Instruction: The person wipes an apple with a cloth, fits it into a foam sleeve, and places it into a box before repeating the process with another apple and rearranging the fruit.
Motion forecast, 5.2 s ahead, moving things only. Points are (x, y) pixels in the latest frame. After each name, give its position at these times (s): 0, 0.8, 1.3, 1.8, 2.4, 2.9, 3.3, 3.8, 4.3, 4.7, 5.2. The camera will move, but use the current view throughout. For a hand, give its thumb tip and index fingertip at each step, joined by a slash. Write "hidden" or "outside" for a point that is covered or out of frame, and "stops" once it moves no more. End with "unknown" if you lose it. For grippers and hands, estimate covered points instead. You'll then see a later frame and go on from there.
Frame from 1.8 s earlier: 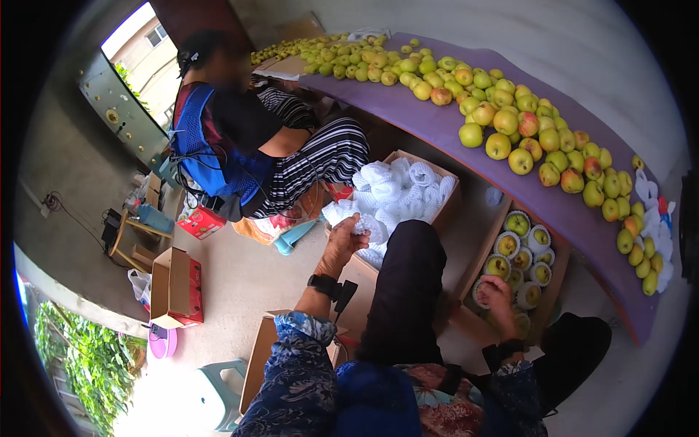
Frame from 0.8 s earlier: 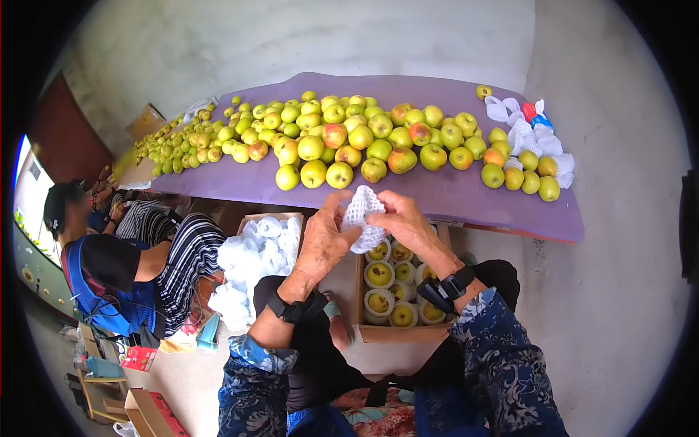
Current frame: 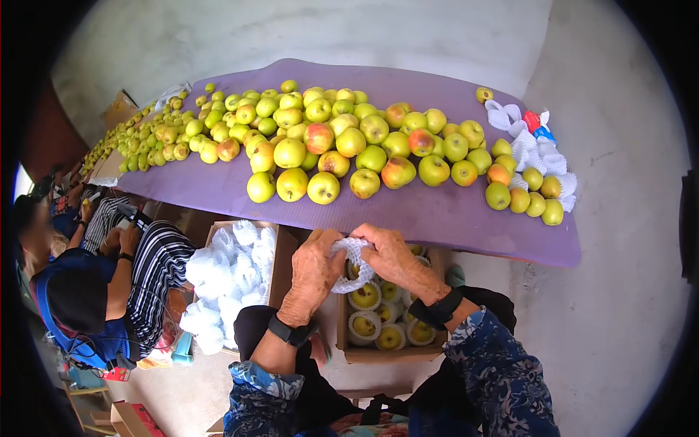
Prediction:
white foam net sleeve: (352, 265) (348, 268) (353, 268) (355, 260) (344, 260) (343, 260) (346, 251) (329, 239) (329, 244) (330, 244) (334, 250)
red-blushed yellow apple: (398, 172) (394, 174) (411, 195) (405, 203) (361, 246) (362, 259) (359, 248) (328, 234) (330, 242) (326, 243) (336, 249)
left hand: (341, 253)/(336, 239) (339, 252)/(329, 247) (345, 252)/(335, 246) (343, 245)/(333, 240) (339, 239)/(328, 237) (341, 246)/(335, 242) (361, 256)/(342, 228) (322, 239)/(319, 211) (322, 252)/(320, 214) (322, 256)/(312, 220) (331, 259)/(321, 222)
right hand: (362, 246)/(357, 234) (389, 187)/(402, 162) (404, 210)/(418, 178) (402, 222)/(412, 183) (367, 266)/(362, 228) (363, 282)/(363, 242) (356, 273)/(360, 231) (365, 238)/(364, 212) (354, 239)/(348, 221) (361, 234)/(351, 223) (354, 231)/(347, 227)

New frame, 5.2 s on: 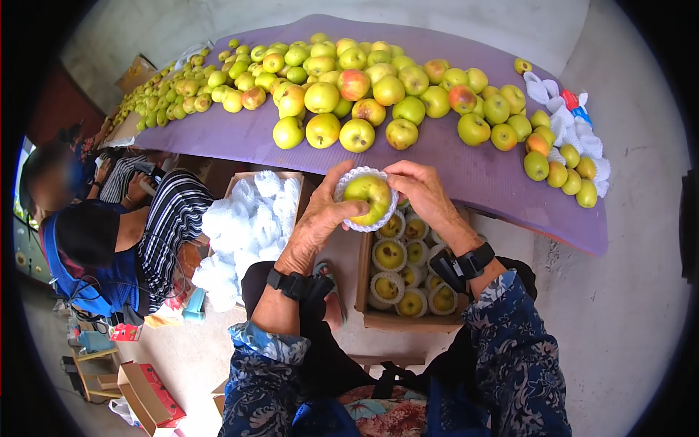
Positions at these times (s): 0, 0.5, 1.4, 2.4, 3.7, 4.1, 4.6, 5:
white foam net sleeve: (366, 199) (372, 186) (376, 209) (361, 192) (423, 235) (423, 230) (421, 226) (444, 218)
red-blushed yellow apple: (367, 199) (372, 185) (378, 208) (360, 191) (423, 234) (423, 229) (421, 225) (444, 217)
left hand: (362, 207)/(352, 168) (361, 182)/(362, 169) (364, 206)/(353, 173) (356, 189)/(348, 165) (330, 168)/(336, 164) (340, 174)/(346, 169) (352, 176)/(355, 169) (359, 179)/(363, 172)
right hand: (389, 179)/(381, 175) (379, 193)/(382, 161) (385, 212)/(376, 175) (389, 190)/(387, 181) (428, 238)/(430, 225) (426, 230)/(427, 228) (425, 227)/(427, 221) (443, 219)/(449, 217)

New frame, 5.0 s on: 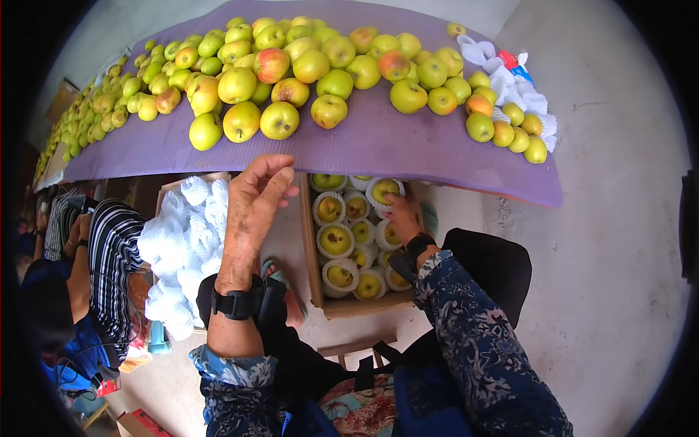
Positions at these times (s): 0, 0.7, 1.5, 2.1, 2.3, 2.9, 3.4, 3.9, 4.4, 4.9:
white foam net sleeve: (386, 192) (388, 184) (386, 179) (388, 184) (386, 182) (387, 183) (387, 178) (383, 180) stops
red-blushed yellow apple: (386, 191) (388, 181) (386, 175) (390, 179) (388, 178) (388, 180) (387, 176) (385, 178) stops
left hand: (289, 171)/(292, 162) (294, 176)/(296, 167) (353, 228)/(353, 210) (361, 184)/(372, 168) (364, 184)/(372, 172) (353, 199)/(360, 180) (355, 199)/(356, 188) (355, 195)/(358, 182) (358, 203)/(360, 189) (341, 241)/(334, 233)
right hand: (385, 193)/(391, 190) (386, 182)/(401, 184) (385, 199)/(388, 187) (390, 194)/(389, 191) (384, 192)/(383, 190) (382, 187)/(381, 188) (380, 189)/(381, 188) (382, 196)/(382, 176) (389, 194)/(384, 171) (370, 271)/(364, 256)

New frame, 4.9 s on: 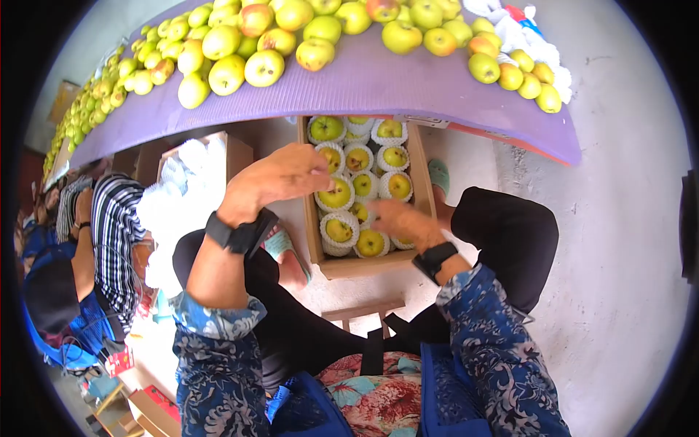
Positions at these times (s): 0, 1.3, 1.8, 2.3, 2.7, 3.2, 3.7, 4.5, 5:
left hand: (327, 183)/(320, 175) (170, 90)/(191, 77) (155, 104)/(164, 91) (157, 109)/(165, 97) (166, 102)/(175, 95) (191, 92)/(203, 85) (190, 97)/(203, 90) (338, 180)/(341, 174) (360, 140)/(367, 124)
right hand: (374, 227)/(369, 210) (348, 262)/(356, 255) (352, 264)/(357, 251) (365, 241)/(367, 228) (363, 190)/(364, 177) (370, 160)/(373, 148) (378, 157)/(380, 145) (382, 160)/(382, 153) (382, 166)/(383, 151)

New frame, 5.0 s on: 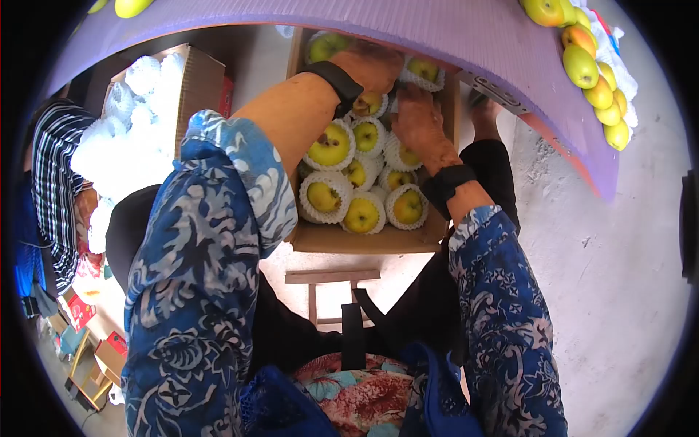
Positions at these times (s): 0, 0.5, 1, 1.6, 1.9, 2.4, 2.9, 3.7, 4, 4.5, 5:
left hand: (377, 79)/(391, 59) (367, 80)/(383, 55) (367, 81)/(380, 61) (368, 72)/(379, 55) (360, 95)/(373, 68) (304, 303)/(332, 262) unknown
right hand: (395, 117)/(400, 98) (412, 102)/(416, 84) (406, 89)/(412, 75) (413, 97)/(413, 87) (425, 119)/(421, 109) (400, 198)/(400, 183) (385, 217)/(382, 197) (350, 229)/(354, 212) (343, 239)/(344, 222) (352, 251)/(347, 225) (368, 245)/(365, 222)

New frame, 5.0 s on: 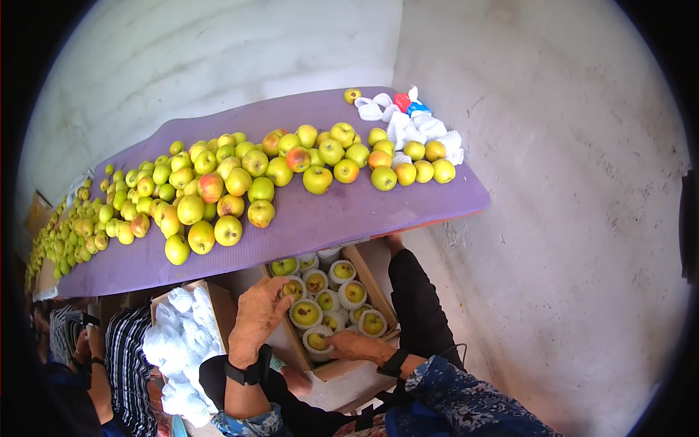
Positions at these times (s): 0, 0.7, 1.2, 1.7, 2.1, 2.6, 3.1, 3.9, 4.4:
left hand: (290, 300)/(286, 283) (299, 306)/(295, 290) (302, 308)/(299, 291) (298, 313)/(293, 296) (297, 317)/(293, 297) (298, 317)/(294, 298) (300, 318)/(291, 305) (307, 313)/(299, 300) (309, 310)/(301, 298)
right hand: (333, 355)/(329, 345) (337, 360)/(336, 353) (344, 360)/(338, 356) (340, 362)/(338, 355) (339, 367)/(338, 363) (338, 364)/(340, 364) (339, 363)/(340, 363) (347, 199)/(347, 173) (334, 163)/(322, 140)

